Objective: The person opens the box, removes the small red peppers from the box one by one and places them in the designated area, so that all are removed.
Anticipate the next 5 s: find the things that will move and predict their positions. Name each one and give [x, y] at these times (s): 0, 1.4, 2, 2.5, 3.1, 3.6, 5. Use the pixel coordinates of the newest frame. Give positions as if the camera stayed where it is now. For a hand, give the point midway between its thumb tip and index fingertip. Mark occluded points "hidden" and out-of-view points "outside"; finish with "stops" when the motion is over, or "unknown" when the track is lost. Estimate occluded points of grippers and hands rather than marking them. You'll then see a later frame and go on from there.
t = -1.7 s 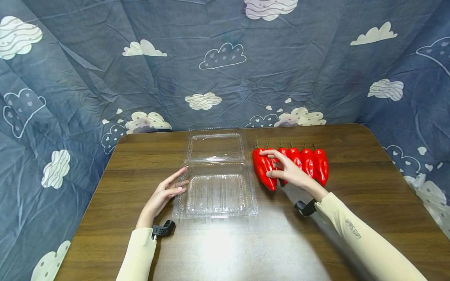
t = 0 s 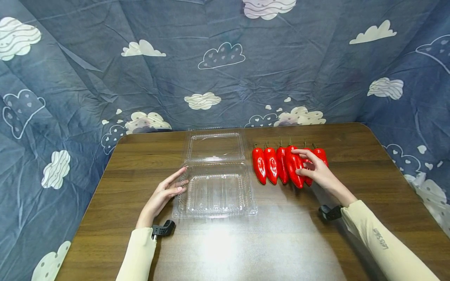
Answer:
small red pepper: [295, 167] [322, 164] [331, 163] [335, 164] stops
right hand: [299, 160] [328, 156] [336, 155] [341, 155] [341, 157] [339, 158] [345, 155]

